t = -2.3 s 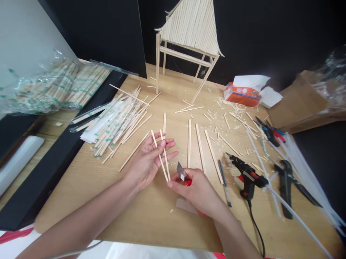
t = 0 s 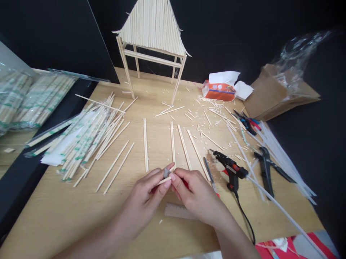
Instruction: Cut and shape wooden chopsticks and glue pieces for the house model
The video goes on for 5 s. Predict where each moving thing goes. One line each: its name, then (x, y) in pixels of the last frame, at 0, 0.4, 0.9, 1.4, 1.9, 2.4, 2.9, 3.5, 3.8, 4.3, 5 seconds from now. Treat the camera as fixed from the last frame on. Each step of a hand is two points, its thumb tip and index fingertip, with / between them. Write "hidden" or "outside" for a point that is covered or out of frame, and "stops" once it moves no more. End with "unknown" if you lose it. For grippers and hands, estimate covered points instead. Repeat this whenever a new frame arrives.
red utility knife: (183, 183) (180, 184) (175, 189) (178, 192) (174, 193) (175, 191) (178, 194) (174, 192) stops
wooden chopstick: (163, 181) (159, 184) (151, 188) (157, 183) (152, 185) (151, 182) (155, 180) (152, 183) (152, 185) (155, 179) (151, 181)
left hand: (171, 183)/(179, 171) (168, 184)/(173, 191) (165, 182)/(167, 189) (169, 181)/(169, 194) (168, 182)/(168, 192) (168, 179)/(165, 190) (172, 181)/(170, 195) (167, 183)/(167, 192) (164, 181)/(163, 191) (171, 181)/(175, 183) (170, 179)/(166, 192)

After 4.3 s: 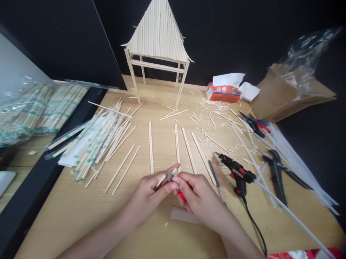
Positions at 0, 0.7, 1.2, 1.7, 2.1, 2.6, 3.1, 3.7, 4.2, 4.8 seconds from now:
red utility knife: (181, 195) (179, 194) (181, 193) (180, 194) (179, 196) (197, 186) (196, 187) (218, 177) stops
wooden chopstick: (173, 173) (171, 175) (172, 172) (173, 174) (172, 176) (156, 191) (162, 199) (186, 160) stops
wooden chopstick: (160, 181) (157, 183) (161, 181) (164, 184) (160, 188) (153, 187) (159, 195) (141, 177) stops
left hand: (176, 184)/(180, 186) (174, 182)/(171, 194) (176, 183)/(181, 175) (176, 184)/(180, 187) (172, 185)/(174, 192) (169, 173)/(176, 163) (176, 179)/(182, 185) (164, 169)/(165, 174) (162, 166)/(164, 174) (166, 169)/(165, 179)
right hand: (175, 177)/(177, 196) (174, 178)/(176, 196) (177, 177)/(182, 195) (176, 179)/(179, 195) (176, 179)/(177, 195) (194, 159)/(188, 174) (179, 168)/(182, 169) (216, 147)/(216, 150) (212, 148)/(211, 148) (216, 147)/(210, 147)

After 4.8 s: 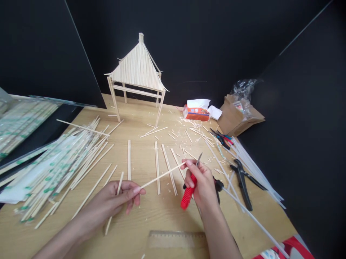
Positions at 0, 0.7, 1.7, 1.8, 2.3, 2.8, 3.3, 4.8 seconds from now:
red utility knife: (190, 189) (171, 207) (161, 205) (161, 205) (158, 206) (156, 210) (184, 205) (171, 196)
wooden chopstick: (162, 176) (134, 235) (151, 192) (151, 192) (149, 195) (149, 193) (144, 192) (141, 207)
wooden chopstick: (115, 202) (129, 213) (139, 208) (139, 213) (134, 219) (133, 216) (134, 210) (121, 242)
left hand: (144, 188)/(143, 200) (151, 196)/(159, 206) (150, 203)/(161, 191) (151, 206)/(160, 191) (148, 206)/(153, 207) (146, 204)/(152, 200) (144, 198)/(150, 183) (133, 222)/(148, 196)
right hand: (188, 162)/(185, 162) (157, 186)/(156, 190) (152, 195)/(155, 215) (153, 195)/(156, 214) (152, 195)/(153, 212) (151, 194)/(150, 212) (180, 181)/(181, 198) (176, 188)/(179, 207)

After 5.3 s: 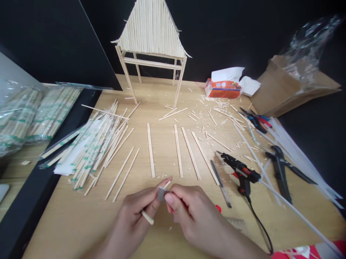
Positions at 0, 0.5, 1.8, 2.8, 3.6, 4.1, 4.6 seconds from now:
red utility knife: (171, 201) (172, 199) (180, 197) (239, 182) (170, 207) (192, 197) (173, 205)
wooden chopstick: (164, 188) (166, 187) (161, 188) (150, 194) (163, 191) (159, 194) (165, 189)
wooden chopstick: (147, 217) (150, 217) (143, 210) (128, 230) (144, 226) (138, 215) (143, 218)
left hand: (162, 201)/(172, 183) (164, 203)/(175, 191) (165, 196)/(173, 181) (155, 205)/(164, 186) (161, 206)/(173, 201) (160, 200)/(168, 185) (166, 203)/(174, 193)
right hand: (170, 196)/(173, 212) (170, 193)/(172, 209) (175, 187)/(179, 205) (215, 168)/(213, 185) (165, 198)/(169, 216) (189, 178)/(195, 198) (169, 193)/(173, 211)

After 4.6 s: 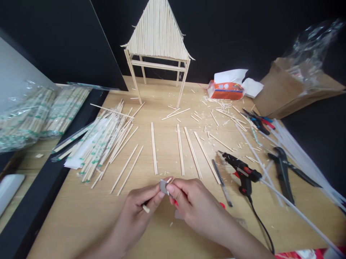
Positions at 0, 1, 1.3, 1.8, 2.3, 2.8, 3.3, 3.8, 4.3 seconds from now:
red utility knife: (174, 198) (189, 185) (201, 190) (215, 179) (212, 179) (213, 179) (196, 191) (179, 190) (175, 194)
wooden chopstick: (167, 183) (162, 189) (160, 190) (178, 162) (176, 163) (178, 164) (155, 208) (158, 182) (163, 183)
wooden chopstick: (146, 209) (144, 199) (142, 191) (137, 184) (134, 183) (136, 179) (149, 186) (146, 192) (151, 195)
left hand: (167, 196)/(176, 188) (165, 189)/(173, 183) (159, 179)/(171, 180) (156, 176)/(160, 169) (152, 176)/(154, 182) (154, 176)/(155, 178) (164, 189)/(169, 195) (160, 188)/(160, 205) (163, 192)/(159, 210)
right hand: (170, 187)/(174, 204) (171, 178)/(171, 180) (186, 164)/(186, 169) (209, 150)/(210, 154) (206, 150)/(207, 154) (206, 150)/(208, 154) (177, 175)/(179, 177) (171, 184)/(172, 200) (165, 188)/(170, 207)

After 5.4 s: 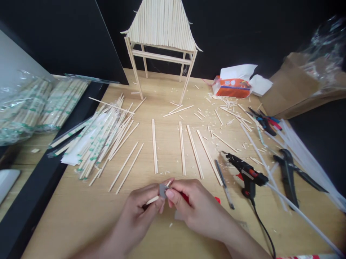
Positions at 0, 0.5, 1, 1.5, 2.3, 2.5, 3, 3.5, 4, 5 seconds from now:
red utility knife: (180, 196) (180, 195) (201, 191) (180, 199) (191, 187) (187, 187) (177, 192) (183, 190) (189, 182) (186, 186)
wooden chopstick: (167, 186) (167, 186) (161, 191) (166, 186) (146, 206) (140, 188) (159, 175) (171, 180) (173, 184) (173, 184)
wooden chopstick: (152, 201) (151, 205) (143, 204) (147, 201) (146, 198) (137, 183) (138, 182) (133, 177) (160, 156) (156, 185)
left hand: (166, 195)/(163, 211) (166, 196)/(165, 211) (161, 198)/(166, 210) (165, 196)/(155, 218) (161, 179)/(170, 173) (148, 165)/(154, 155) (141, 161)/(146, 148) (135, 156)/(139, 143) (152, 138)/(157, 130) (165, 162)/(172, 153)
right hand: (169, 192)/(171, 209) (169, 190)/(173, 206) (200, 174)/(206, 193) (170, 192)/(176, 209) (175, 176)/(173, 175) (170, 185)/(173, 191) (164, 190)/(170, 202) (170, 186)/(175, 193) (173, 179)/(173, 184) (178, 176)/(180, 189)

